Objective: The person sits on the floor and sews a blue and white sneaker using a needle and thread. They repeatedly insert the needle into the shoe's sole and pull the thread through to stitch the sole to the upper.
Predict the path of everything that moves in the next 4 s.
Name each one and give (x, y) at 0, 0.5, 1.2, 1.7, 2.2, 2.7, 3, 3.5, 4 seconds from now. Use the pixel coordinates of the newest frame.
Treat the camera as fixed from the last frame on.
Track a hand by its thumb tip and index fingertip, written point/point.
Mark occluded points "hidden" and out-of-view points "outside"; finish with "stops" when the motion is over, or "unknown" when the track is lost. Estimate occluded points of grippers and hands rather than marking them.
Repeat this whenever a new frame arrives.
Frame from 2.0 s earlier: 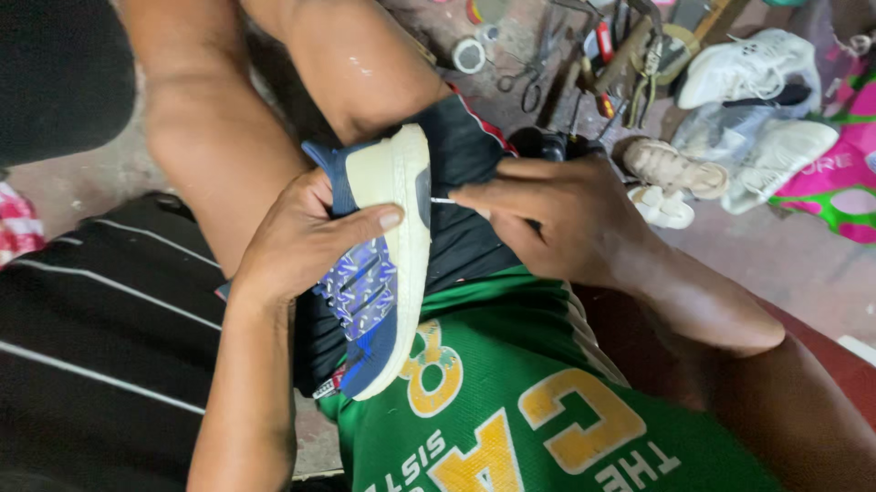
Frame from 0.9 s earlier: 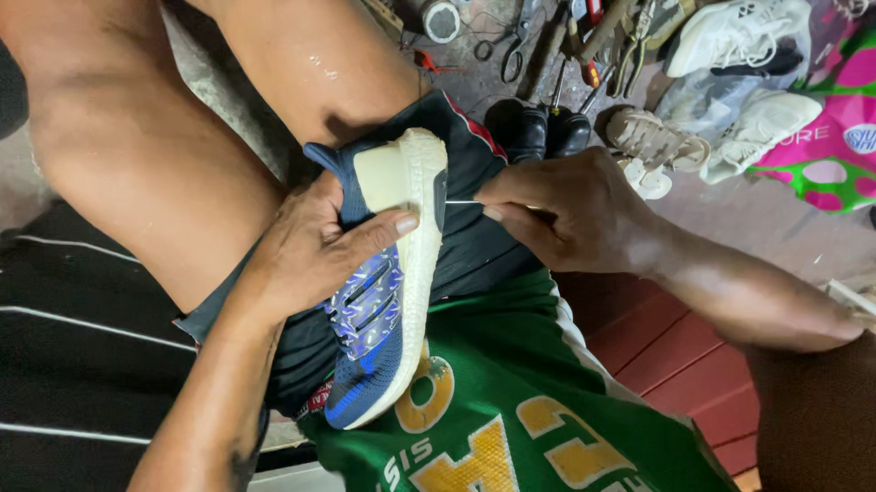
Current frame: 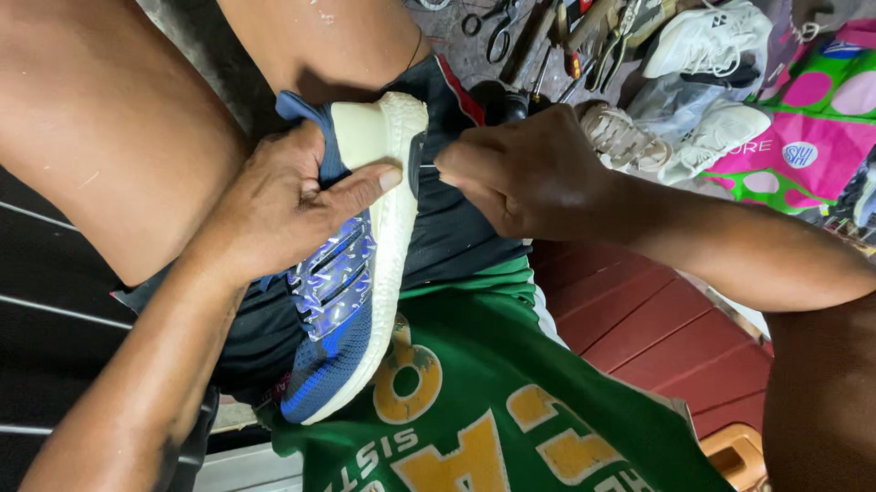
blue and white sneaker: (356, 253) (352, 253) (364, 254) (362, 250) (358, 250) (352, 247) (352, 253) (350, 253) (336, 261)
stitching needle with wooden handle: (441, 167) (449, 168) (454, 171) (460, 161) (455, 153) (455, 155) (454, 163) (464, 167) (424, 170)
left hand: (388, 177)/(376, 151) (392, 173)/(380, 151) (404, 180)/(394, 151) (76, 177)/(54, 180) (333, 195)/(329, 170) (255, 148)/(273, 163) (317, 172)/(334, 163) (341, 170)/(360, 162) (311, 192)/(336, 171)
right hand: (452, 183)/(452, 173) (429, 173)/(440, 170) (449, 175)/(446, 172) (448, 167)/(443, 167) (446, 160)/(443, 163) (448, 163)/(439, 163) (445, 169)/(438, 174) (434, 171)/(433, 167) (417, 174)/(425, 160)

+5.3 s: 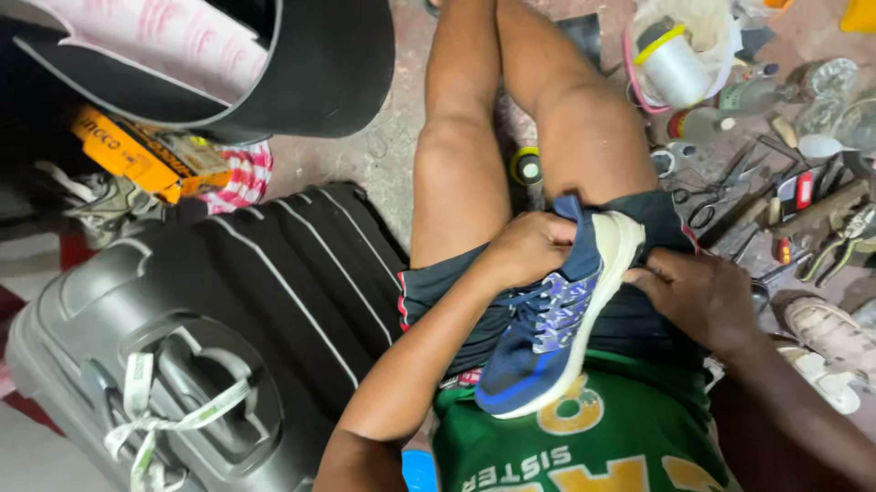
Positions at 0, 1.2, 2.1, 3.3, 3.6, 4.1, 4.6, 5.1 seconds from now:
blue and white sneaker: (561, 312) (522, 300) (575, 302) (570, 299) (560, 302) (569, 303) (580, 304) (598, 301)
stitching needle with wooden handle: (652, 271) hidden hidden (621, 249) (686, 253) (677, 257) (668, 260) (659, 264)
left hand: (574, 255)/(589, 247) (528, 232)/(559, 219) (647, 271)/(650, 239) (599, 201)/(615, 173) (626, 246)/(653, 185) (643, 286)/(684, 168) (650, 276)/(680, 158) (651, 275)/(690, 174)
right hand: (630, 275)/(661, 278) (641, 260)/(667, 276) (640, 265)/(663, 285) (587, 259)/(594, 229) (653, 256)/(646, 262) (669, 224)/(668, 228) (751, 271)/(737, 257) (643, 271)/(644, 212)

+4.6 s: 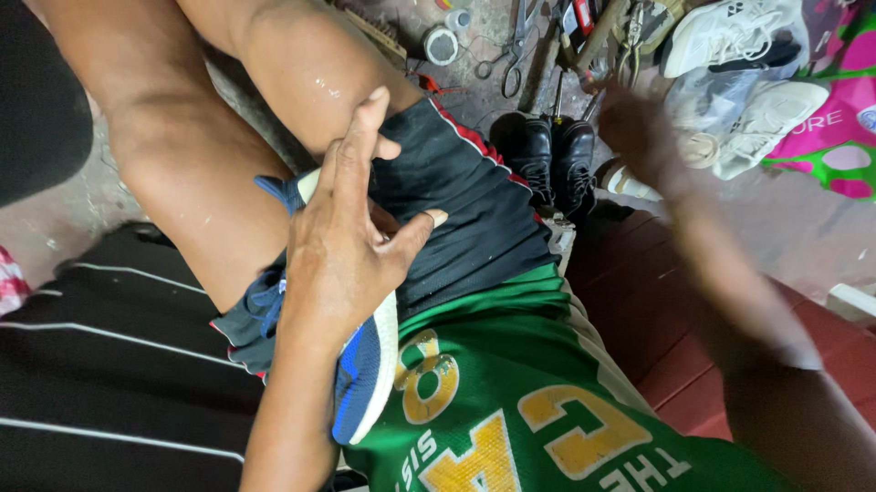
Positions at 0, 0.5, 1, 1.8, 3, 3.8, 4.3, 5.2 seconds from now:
blue and white sneaker: (353, 303) (356, 301) (350, 301) (366, 301) (373, 297) (365, 292) (364, 297) (374, 303)
stitching needle with wooden handle: (462, 188) (454, 197) (450, 192) (435, 194) (434, 192) (461, 189) (483, 185) hidden
left hand: (438, 222)/(369, 84) (425, 227)/(373, 106) (291, 238)/(295, 229) (302, 234)/(298, 233) (339, 232)/(353, 214) (310, 244)/(287, 255) (310, 248)/(323, 229) (337, 252)/(313, 274)
right hand: (607, 126)/(589, 118) (441, 213)/(411, 147) (417, 223)/(398, 142) (390, 232)/(371, 160) (394, 224)/(374, 161) (420, 248)/(411, 136) (450, 199)/(464, 199) (371, 228)/(400, 229)

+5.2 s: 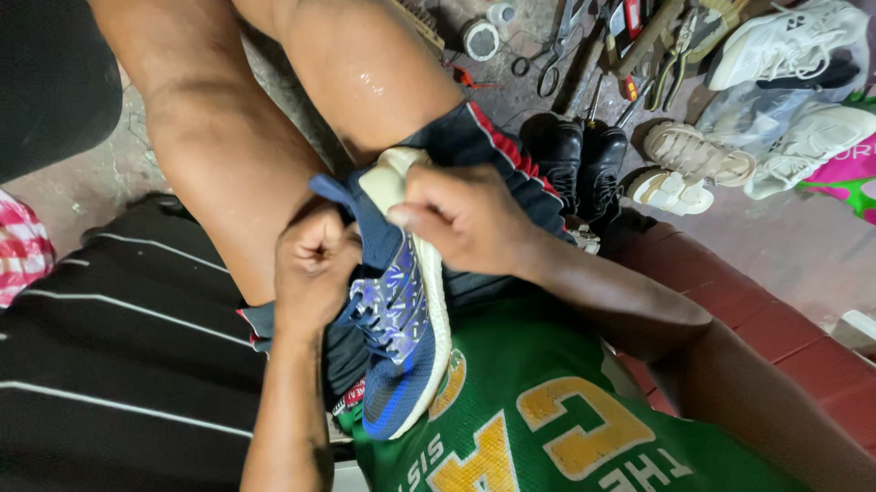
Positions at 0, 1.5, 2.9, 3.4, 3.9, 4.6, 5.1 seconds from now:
blue and white sneaker: (394, 290) (358, 303) (362, 288) (394, 272) (398, 260) (409, 274) (404, 275)
stitching needle with wooden handle: hidden (407, 295) (448, 240) (478, 195) (474, 188) (488, 196) (496, 189)
left hand: (358, 234)/(333, 255) (314, 301)/(342, 214) (379, 267)/(387, 235) (418, 218)/(424, 200) (423, 211)/(430, 189) (438, 211)/(440, 186) (430, 212)/(435, 193)
right hand: (396, 214)/(426, 216) (433, 291)/(396, 282) (496, 237)/(455, 223) (511, 195)/(477, 184) (493, 196)/(470, 183) (499, 189)/(492, 188) (481, 194)/(491, 189)

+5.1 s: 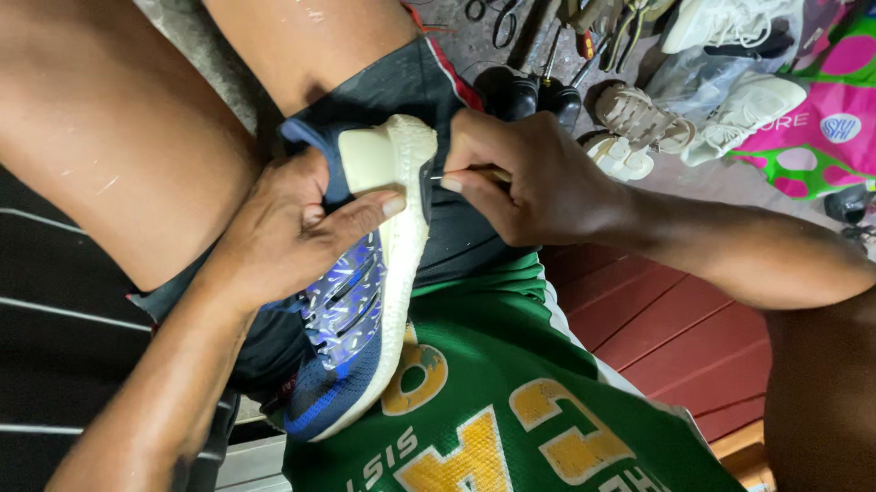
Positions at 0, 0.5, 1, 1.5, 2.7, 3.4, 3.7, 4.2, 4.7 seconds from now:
stitching needle with wooden handle: (472, 175) (432, 163) (468, 170) (479, 165) (484, 169) (469, 159) (435, 166) (454, 161) (455, 158)
left hand: (396, 197)/(400, 175) (387, 196)/(389, 173) (376, 190)/(367, 180) (43, 195)/(24, 197) (330, 186)/(350, 189) (336, 178)/(351, 176) (309, 193)/(341, 166) (334, 182)/(358, 156) (351, 173)/(370, 154)
right hand: (455, 180)/(467, 175) (431, 169)/(452, 170) (465, 184)/(465, 174) (471, 176)/(472, 174) (462, 176)/(457, 176) (437, 170)/(440, 162) (431, 172)/(438, 161) (422, 177)/(432, 163) (422, 181)/(475, 164)

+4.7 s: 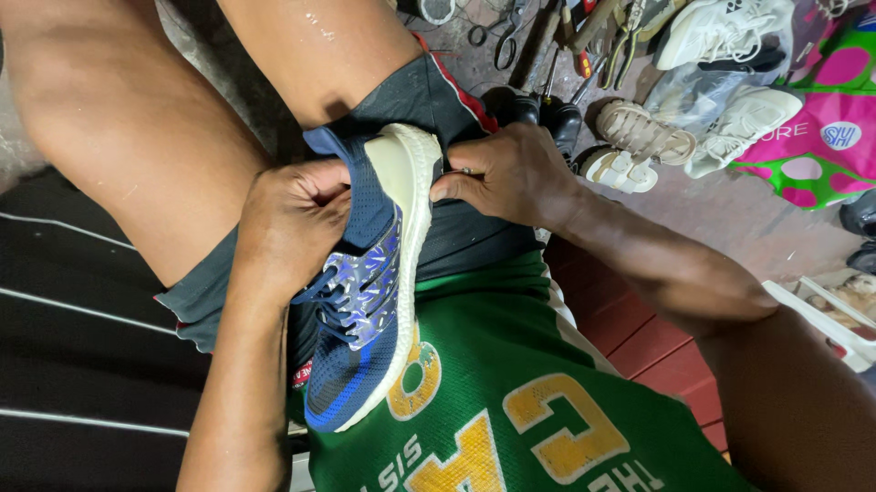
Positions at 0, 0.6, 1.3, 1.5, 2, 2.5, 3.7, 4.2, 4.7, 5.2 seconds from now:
blue and white sneaker: (370, 276) (369, 275) (368, 277) (364, 279) (349, 267) (350, 284) (360, 281) (367, 281) (369, 286) (356, 286)
stitching needle with wooden handle: (460, 174) (468, 169) (460, 173) (460, 169) (498, 148) (467, 160) hidden (461, 155) (524, 153) hidden
left hand: (365, 191)/(382, 174) (359, 178)/(372, 171) (352, 186)/(364, 175) (345, 182)/(361, 168) (268, 153)/(265, 150) (415, 215)/(403, 168) (423, 163)/(417, 152) (389, 145)/(383, 102) (454, 198)/(476, 79) (449, 197)/(434, 31)
right hand: (431, 196)/(479, 178) (441, 198)/(501, 175) (438, 188)/(469, 169) (437, 194)/(491, 173) (486, 161)/(516, 164) (456, 172)/(485, 176) (420, 200)/(431, 196) (417, 185)/(400, 109) (456, 185)/(464, 172) (668, 22)/(665, 9)

